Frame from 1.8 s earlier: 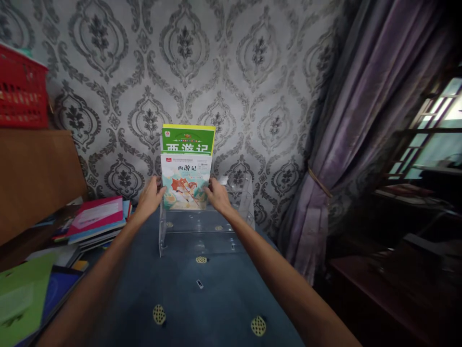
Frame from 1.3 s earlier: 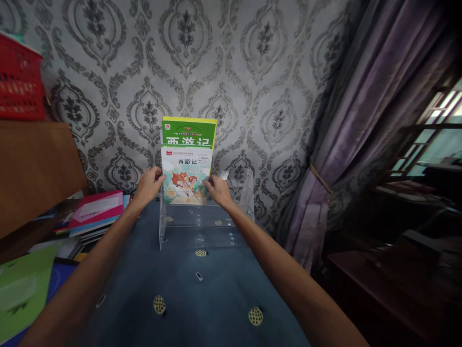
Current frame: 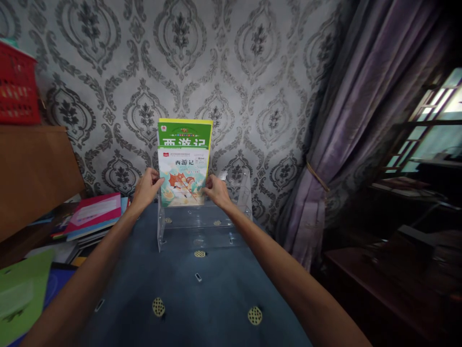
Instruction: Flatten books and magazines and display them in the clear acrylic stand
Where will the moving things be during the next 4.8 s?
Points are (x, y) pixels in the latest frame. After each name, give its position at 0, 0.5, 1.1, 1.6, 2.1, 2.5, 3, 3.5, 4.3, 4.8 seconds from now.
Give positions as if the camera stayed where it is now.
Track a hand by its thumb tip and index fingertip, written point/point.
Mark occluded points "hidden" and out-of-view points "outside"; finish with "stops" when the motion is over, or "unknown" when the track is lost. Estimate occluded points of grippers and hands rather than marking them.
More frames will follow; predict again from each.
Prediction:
left hand: (163, 179)/(159, 177) (163, 181)/(160, 180) (162, 182)/(160, 181) (161, 184)/(160, 180) (161, 186)/(163, 184) (163, 190)/(164, 180) (165, 194)/(162, 178) (164, 194)/(162, 179) (150, 179)/(157, 175) unknown
right hand: (205, 189)/(204, 185) (195, 191)/(200, 198) (198, 196)/(199, 198) (203, 190)/(200, 189) (206, 186)/(207, 186) (202, 187)/(204, 190) (201, 187)/(204, 192) (201, 189)/(204, 192) (214, 175)/(215, 175) (218, 142)/(207, 150)

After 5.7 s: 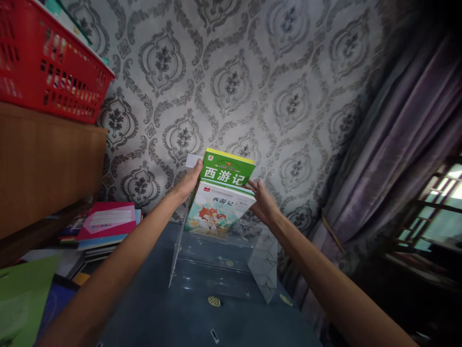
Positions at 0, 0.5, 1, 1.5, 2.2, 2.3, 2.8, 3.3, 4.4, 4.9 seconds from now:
paperback with guitar-playing boy cover and green back: (22, 303) (22, 303) (22, 303) (22, 303) (22, 303) (22, 303) (22, 303) (22, 303) (22, 303) outside
left hand: (201, 157)/(214, 162) (192, 169)/(198, 167) (188, 193)/(197, 192) (187, 198)/(197, 194) (187, 198)/(196, 197) (187, 199)/(196, 197) (185, 197)/(193, 193) (183, 200)/(191, 193) unknown
right hand: (256, 177)/(240, 179) (257, 180)/(243, 182) (242, 202)/(240, 193) (238, 202)/(239, 192) (235, 202)/(237, 196) (235, 202)/(238, 197) (235, 201)/(237, 197) (239, 205)/(239, 199) (184, 346)/outside outside

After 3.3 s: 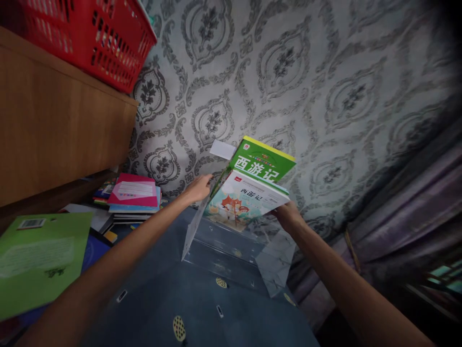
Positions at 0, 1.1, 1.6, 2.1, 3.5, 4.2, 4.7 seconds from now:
paperback with guitar-playing boy cover and green back: (42, 257) (42, 257) (37, 258) hidden outside outside outside
right hand: (265, 201)/(265, 195) (201, 314)/(190, 315) (194, 325)/(182, 329) (193, 329)/(181, 334) (208, 335)/(199, 341) outside/(134, 335) (185, 325)/(184, 291)

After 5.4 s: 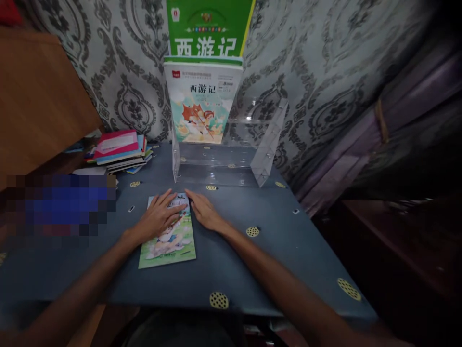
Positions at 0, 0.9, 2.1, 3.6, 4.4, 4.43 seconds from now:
paperback with guitar-playing boy cover and green back: (168, 229) (169, 228) (169, 228) (170, 214) (169, 219) (169, 219)
left hand: (177, 214)/(186, 206) (172, 242)/(183, 229) (149, 261)/(151, 216) (159, 195)/(157, 188) (157, 191)/(159, 192) (157, 191)/(159, 192)
right hand: (192, 203)/(183, 190) (184, 211)/(180, 198) (184, 212)/(181, 202) (186, 214)/(183, 206) (179, 215)/(170, 219) (179, 215)/(170, 220)

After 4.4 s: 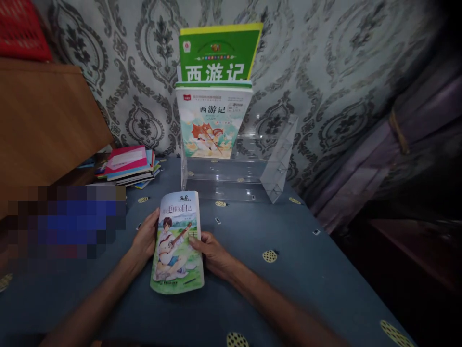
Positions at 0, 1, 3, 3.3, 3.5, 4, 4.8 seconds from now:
paperback with guitar-playing boy cover and green back: (178, 241) (177, 244) (181, 239) (182, 243) (181, 241) (182, 242) (189, 243)
right hand: (189, 240)/(179, 242) (190, 241)/(178, 242) (198, 234)/(184, 234) (200, 231)/(184, 235) (200, 230)/(184, 236) (204, 226)/(187, 232) (213, 216)/(199, 222)

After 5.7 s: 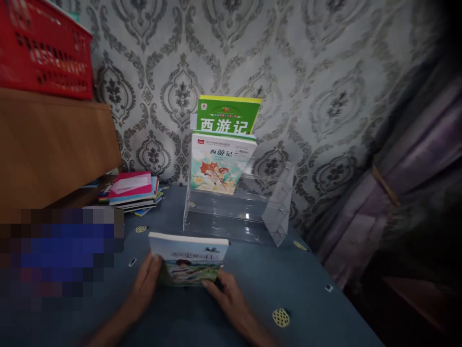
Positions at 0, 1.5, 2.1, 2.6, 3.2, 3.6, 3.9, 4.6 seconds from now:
paperback with guitar-playing boy cover and green back: (188, 261) (192, 254) (211, 179) (214, 168) (206, 226) (207, 222) (209, 216) (224, 183)
left hand: (157, 253)/(163, 249) (173, 263)/(171, 263) (191, 189)/(189, 183) (194, 176)/(190, 173) (195, 217)/(192, 207) (192, 218)/(189, 204) unknown
right hand: (202, 279)/(194, 273) (207, 270)/(199, 265) (223, 193)/(220, 193) (228, 178)/(225, 177) (222, 222)/(218, 219) (222, 222)/(219, 219) (226, 218)/(221, 215) (258, 189)/(250, 171)

